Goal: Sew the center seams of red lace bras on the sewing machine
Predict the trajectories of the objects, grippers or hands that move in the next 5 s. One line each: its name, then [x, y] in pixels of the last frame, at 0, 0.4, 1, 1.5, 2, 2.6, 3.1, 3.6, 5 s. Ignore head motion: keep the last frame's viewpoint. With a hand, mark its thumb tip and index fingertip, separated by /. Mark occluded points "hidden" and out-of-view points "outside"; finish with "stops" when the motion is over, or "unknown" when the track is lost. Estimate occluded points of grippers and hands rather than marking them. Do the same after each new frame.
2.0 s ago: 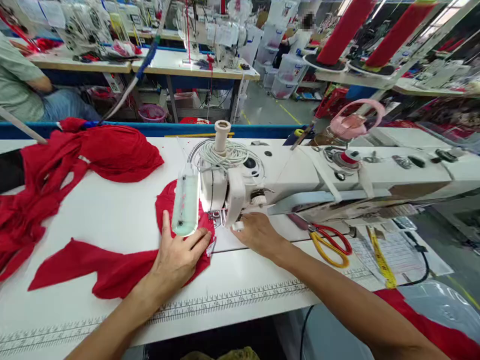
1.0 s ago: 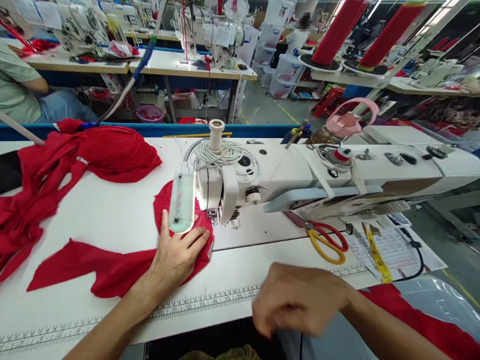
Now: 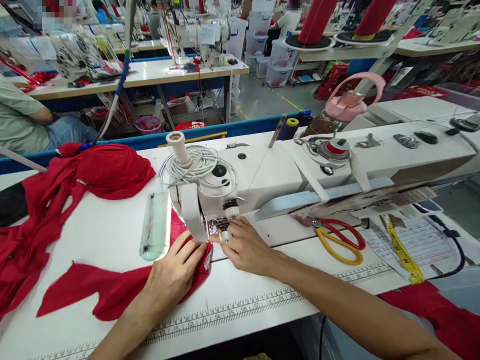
right hand: [223, 239]/[213, 243] [223, 246]/[215, 250] [226, 241]/[229, 252] [219, 242]/[225, 254] [218, 243]/[219, 249] [219, 240]/[224, 250] [220, 241]/[226, 251] [222, 241]/[224, 250] [222, 247]/[213, 244]

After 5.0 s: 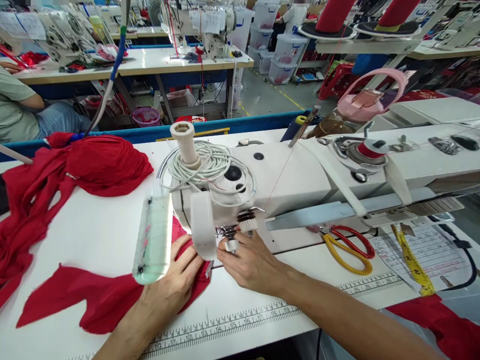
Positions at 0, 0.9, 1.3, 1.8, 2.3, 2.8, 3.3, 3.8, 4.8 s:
red lace bra: [125, 290] [125, 290] [128, 292] [125, 300] [121, 297] [126, 288] [128, 285] [128, 281] [125, 277]
small pink-handled awl: [313, 229] [313, 229] [313, 229] [285, 233] [255, 238] hidden hidden hidden hidden
left hand: [189, 260]/[209, 248] [191, 261]/[206, 247] [191, 260]/[207, 248] [197, 262]/[210, 249] [208, 274]/[210, 253] [207, 271]/[209, 249] [206, 268]/[208, 248] [206, 268]/[208, 248] [206, 263]/[210, 246]
right hand: [224, 253]/[214, 249] [225, 245]/[226, 256] [221, 247]/[218, 249] [299, 221]/[293, 219] [266, 243]/[249, 226] [236, 242]/[232, 245] [236, 246]/[229, 242] [238, 247]/[227, 240] [238, 249]/[227, 237]

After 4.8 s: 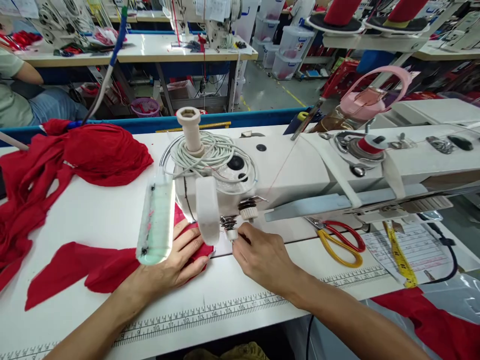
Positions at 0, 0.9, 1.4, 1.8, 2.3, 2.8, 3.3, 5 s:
red lace bra: [126, 263] [126, 261] [127, 262] [126, 263] [126, 260] [127, 254] [128, 248] hidden
left hand: [205, 252]/[208, 237] [204, 254]/[206, 238] [203, 255]/[205, 236] [201, 262]/[205, 236] [198, 254]/[206, 234] [198, 248]/[207, 231] [198, 246]/[205, 228] unknown
right hand: [236, 240]/[226, 229] [238, 241]/[227, 230] [234, 241]/[227, 235] [238, 245]/[232, 247] [238, 242]/[231, 241] [236, 240]/[228, 238] [239, 243]/[224, 234] [274, 223]/[259, 214]

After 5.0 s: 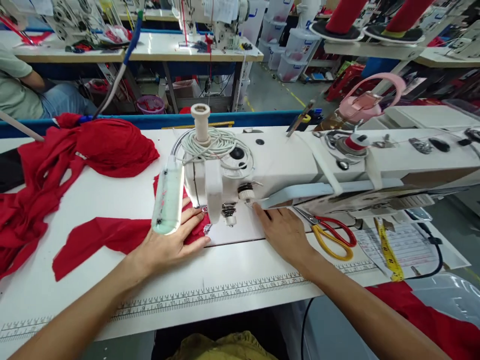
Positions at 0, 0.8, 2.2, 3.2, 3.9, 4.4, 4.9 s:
red lace bra: hidden [149, 238] [144, 237] [143, 235] [144, 236] [146, 228] [144, 228]
small pink-handled awl: hidden [278, 208] [270, 231] [270, 228] [268, 227] [268, 231] [267, 227]
right hand: [271, 216]/[257, 208] [215, 234]/[211, 226] [218, 231]/[222, 236] [218, 228]/[222, 234] [221, 228]/[221, 234] [224, 228]/[220, 233] [221, 231]/[219, 236]

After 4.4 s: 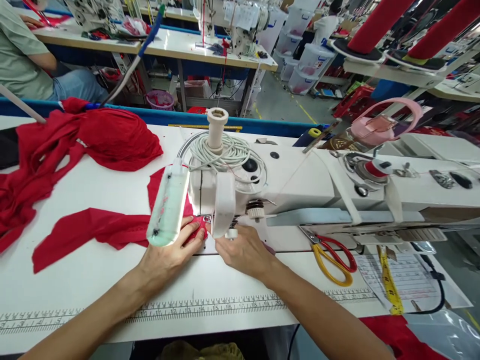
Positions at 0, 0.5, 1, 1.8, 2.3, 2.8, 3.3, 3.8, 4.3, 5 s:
red lace bra: [139, 229] [137, 229] [138, 226] [134, 217] [125, 280] [202, 330] [206, 271] [200, 269] [205, 275] [205, 269]
small pink-handled awl: [269, 249] [267, 246] [267, 253] [243, 233] [271, 244] stops
left hand: [189, 237]/[205, 230] [186, 243]/[202, 238] [184, 241]/[201, 234] [183, 218]/[183, 224] [117, 252]/[133, 249] [98, 305]/[111, 277] [189, 281]/[192, 252] [193, 270]/[194, 247] [195, 285]/[194, 248] [198, 281]/[199, 242]
right hand: [221, 237]/[216, 241] [218, 241]/[215, 245] [221, 240]/[211, 239] [251, 239]/[249, 228] [154, 313]/[155, 307] [264, 312]/[267, 307] [223, 270]/[219, 260] [204, 268]/[204, 250] [215, 279]/[215, 247] [207, 285]/[207, 244]

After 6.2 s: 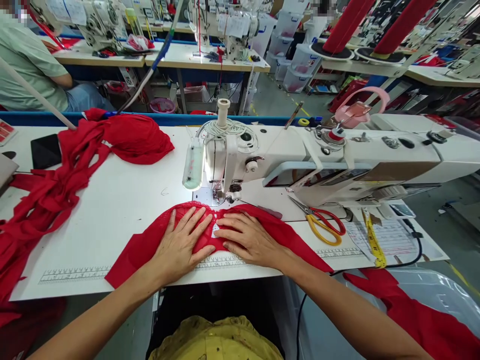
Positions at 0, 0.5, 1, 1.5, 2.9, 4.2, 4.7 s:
left hand: [211, 244]/[212, 216] [207, 242]/[212, 219] [203, 241]/[209, 218] [204, 242]/[209, 218] [203, 241]/[209, 218] [217, 263]/[216, 246] [216, 260]/[214, 244]
right hand: [225, 243]/[214, 235] [225, 243]/[213, 236] [226, 243]/[218, 220] [226, 243]/[217, 220] [225, 245]/[217, 220] [215, 228]/[211, 225] [222, 237]/[211, 238]

